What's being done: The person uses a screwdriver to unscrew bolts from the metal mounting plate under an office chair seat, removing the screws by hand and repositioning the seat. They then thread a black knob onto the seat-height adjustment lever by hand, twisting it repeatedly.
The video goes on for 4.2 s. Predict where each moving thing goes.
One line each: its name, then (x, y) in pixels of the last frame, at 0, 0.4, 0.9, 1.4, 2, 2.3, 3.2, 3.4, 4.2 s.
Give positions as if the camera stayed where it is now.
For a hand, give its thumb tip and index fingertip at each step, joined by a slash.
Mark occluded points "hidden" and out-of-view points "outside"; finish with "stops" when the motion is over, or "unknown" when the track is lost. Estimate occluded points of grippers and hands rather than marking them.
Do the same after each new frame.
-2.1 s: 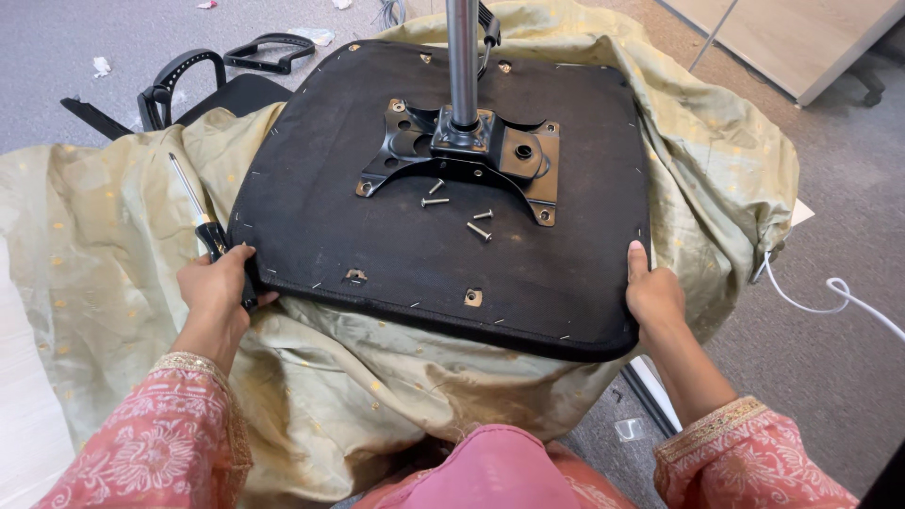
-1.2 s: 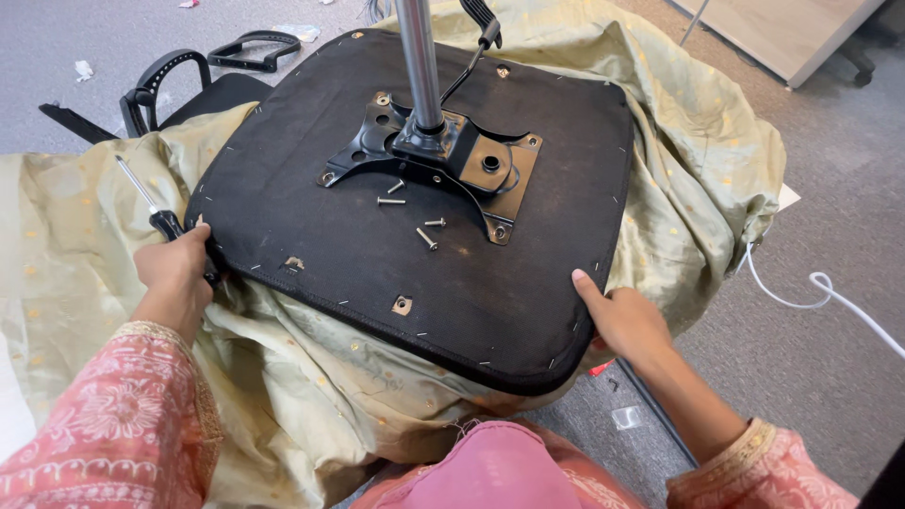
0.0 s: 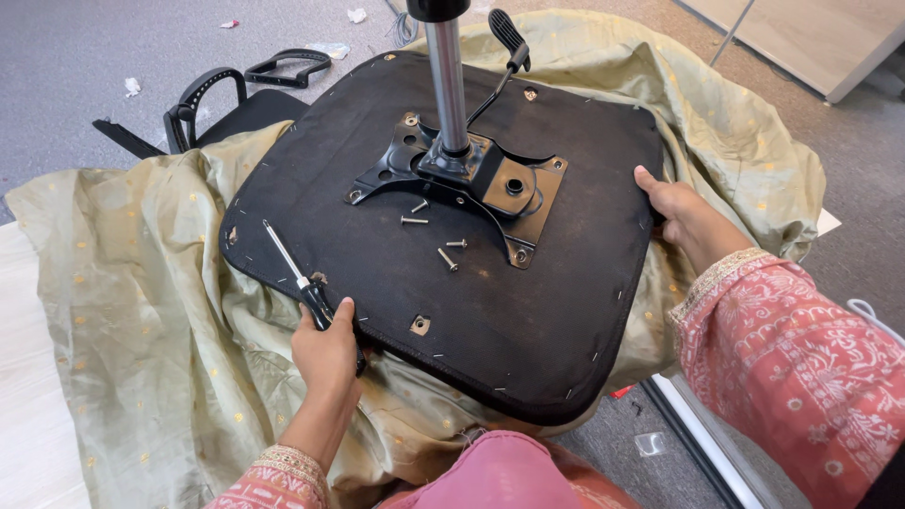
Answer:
black office chair seat with metal mount: (445, 221) (448, 213) (464, 220) (479, 224) (491, 228) (495, 227) (500, 234) (503, 231) (513, 226)
black-handled screwdriver: (312, 296) (298, 270) (289, 251) (290, 243) (294, 246) (319, 285) (331, 312) (332, 315) (478, 265)
left hand: (345, 300)/(322, 295) (328, 278)/(329, 278) (316, 263)/(315, 266) (315, 258)/(312, 263) (322, 254)/(316, 262) (349, 291)/(345, 299) (364, 320)/(358, 324) (361, 319)/(364, 332) (454, 276)/(477, 269)
right hand: (637, 166)/(636, 195) (651, 184)/(648, 211) (660, 230)/(652, 254) (666, 251)/(651, 280) (680, 265)/(687, 279) (688, 177)/(702, 180) (678, 173)/(699, 211) (679, 172)/(700, 211) (489, 258)/(473, 263)

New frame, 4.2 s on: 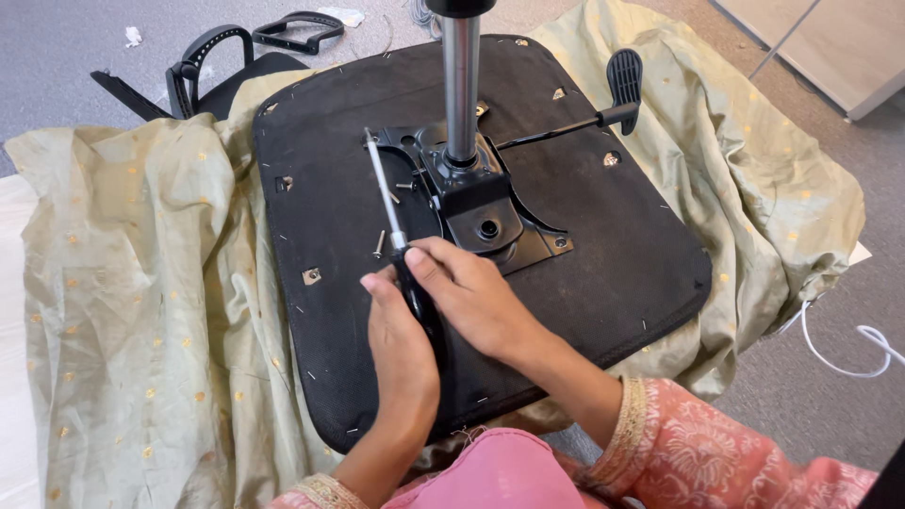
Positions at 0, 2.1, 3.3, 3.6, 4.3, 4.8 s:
black-handled screwdriver: (404, 263) (449, 273) (450, 263) (436, 258) (430, 270) (459, 265)
pale green-gold cloth: (198, 283) (201, 282) (195, 257) stops
left hand: (368, 272)/(410, 266) (90, 390)/(23, 418) (412, 273)/(416, 276) (426, 282)/(433, 286) (447, 306)/(433, 308) (474, 293)/(463, 282)
right hand: (413, 258)/(406, 259) (434, 269)/(434, 294) (437, 258)/(436, 284) (435, 250)/(425, 278) (441, 258)/(418, 280) (465, 251)/(439, 263)

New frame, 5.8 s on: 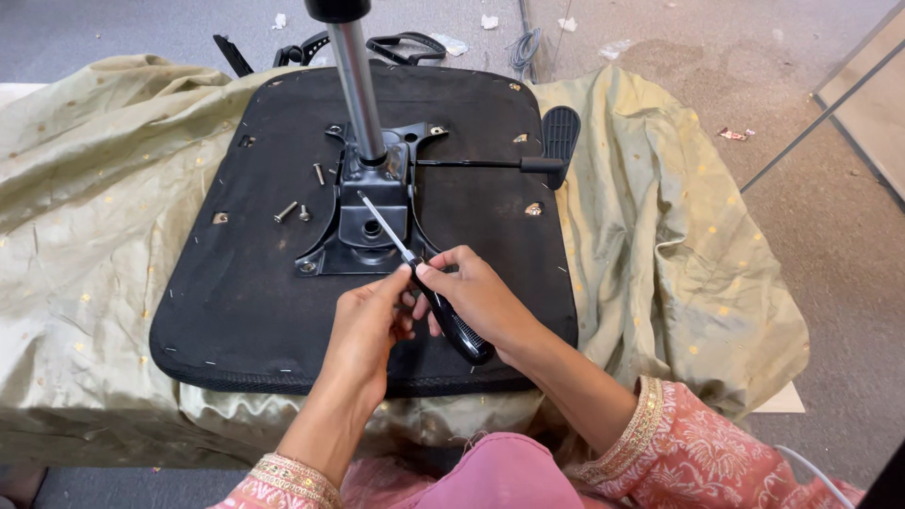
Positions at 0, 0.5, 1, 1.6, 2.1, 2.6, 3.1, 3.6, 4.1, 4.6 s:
black office chair seat with metal mount: (375, 229) (375, 229) (375, 229) (301, 266) (326, 262) (325, 247) stops
black-handled screwdriver: (420, 271) (387, 266) (413, 261) (455, 239) (510, 224) (532, 175) (544, 120) (550, 108) (540, 116) (540, 119)
left hand: (407, 269)/(419, 298) (377, 250)/(387, 290) unknown
right hand: (422, 267)/(426, 272) (414, 309)/(415, 273) (433, 296)/(434, 265) (474, 275)/(473, 248) (534, 265)/(536, 230) (568, 196)/(581, 161) (570, 107)/(612, 76) (556, 84)/(599, 47) (534, 98)/(566, 53) (534, 95)/(567, 51)

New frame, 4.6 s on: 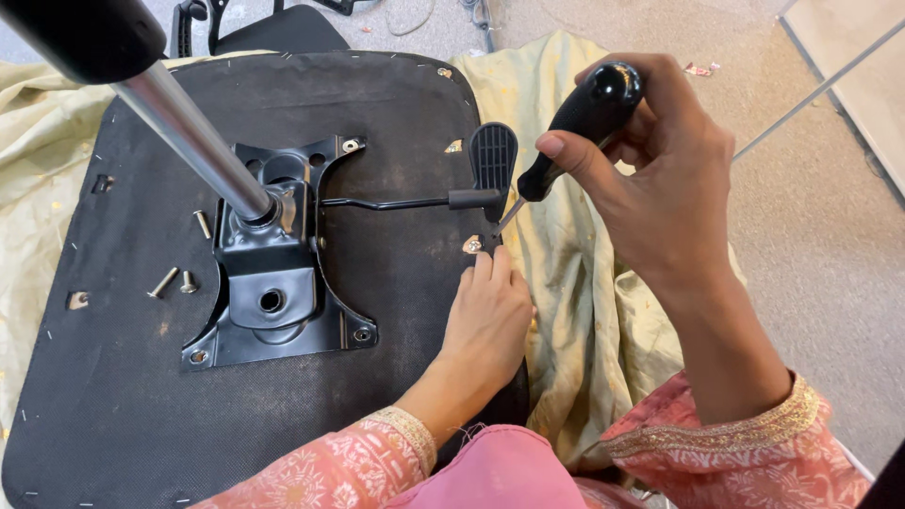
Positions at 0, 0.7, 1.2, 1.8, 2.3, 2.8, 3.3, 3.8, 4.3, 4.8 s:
black-handled screwdriver: (549, 167) (527, 174) (499, 158) (502, 160) (515, 156) (506, 157) (507, 145) (497, 165) (510, 165) (515, 169)
left hand: (533, 314)/(516, 288) (453, 222)/(458, 205) (482, 217)/(492, 184) (488, 219)/(496, 192) (501, 215)/(497, 183) (501, 217)/(483, 179) (495, 204)/(503, 182) (499, 219)/(490, 207) (505, 218)/(500, 194) (511, 220)/(499, 192)
right hand: (544, 139)/(593, 89) (501, 154)/(572, 117) (439, 160)/(538, 142) (451, 155)/(532, 147) (472, 161)/(547, 144) (476, 185)/(511, 139) (477, 154)/(494, 123) (492, 79)/(485, 147) (503, 101)/(509, 150) (493, 116)/(499, 154)

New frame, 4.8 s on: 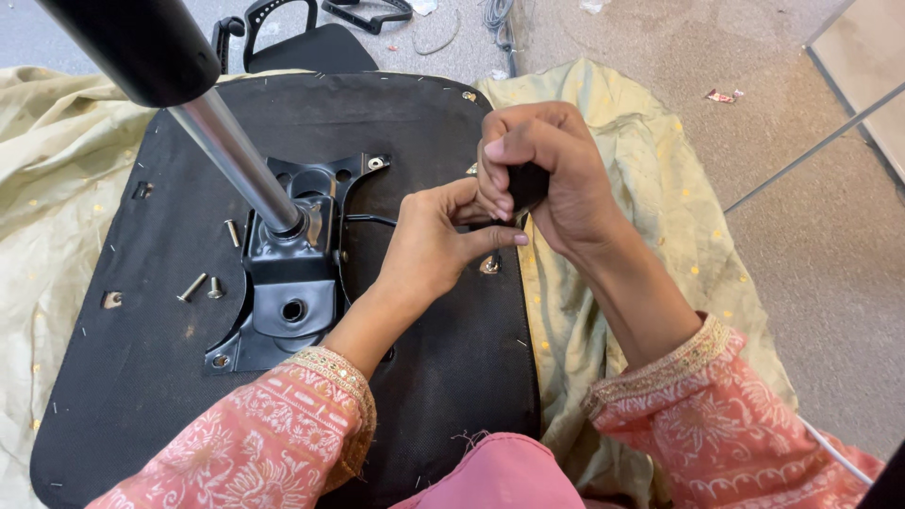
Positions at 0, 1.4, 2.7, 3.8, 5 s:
black-handled screwdriver: (525, 189) (503, 188) (491, 174) (524, 170) (522, 183)
left hand: (520, 237)/(509, 210) (523, 238)/(490, 219) (508, 239)/(505, 217) (521, 219)/(499, 192) (529, 222)/(524, 171)
right hand: (504, 140)/(510, 176) (499, 82)/(495, 167) (438, 143)/(465, 154) (486, 162)/(544, 138) (532, 160)/(528, 125)

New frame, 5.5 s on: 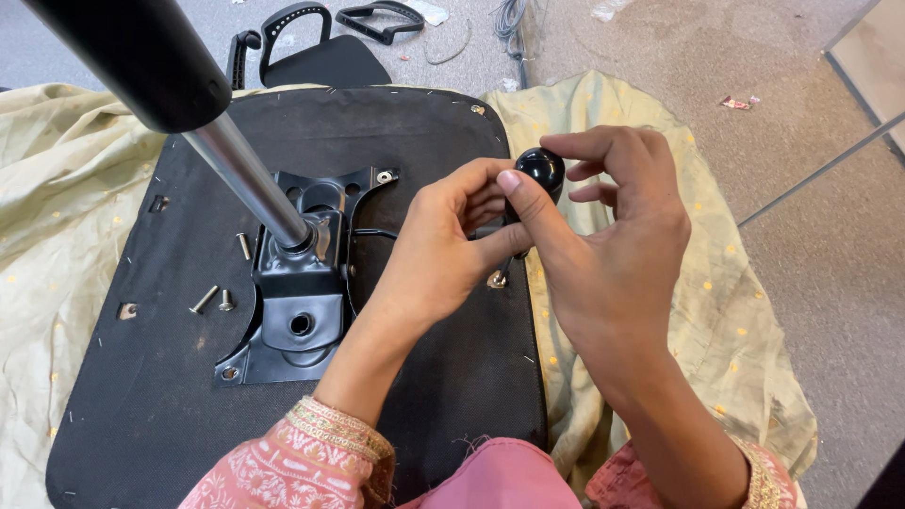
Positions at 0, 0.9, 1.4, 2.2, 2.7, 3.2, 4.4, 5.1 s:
left hand: (540, 231)/(530, 184) (531, 222)/(533, 166) (542, 226)/(519, 190) (546, 221)/(531, 184) (545, 217)/(542, 158) (548, 214)/(532, 167) (548, 218)/(550, 155) (543, 211)/(541, 158)
right hand: (517, 177)/(551, 150) (529, 175)/(548, 138) (510, 171)/(571, 138) (515, 178)/(570, 144) (547, 183)/(541, 139) (516, 180)/(558, 138) (548, 194)/(563, 129) (553, 177)/(566, 127)

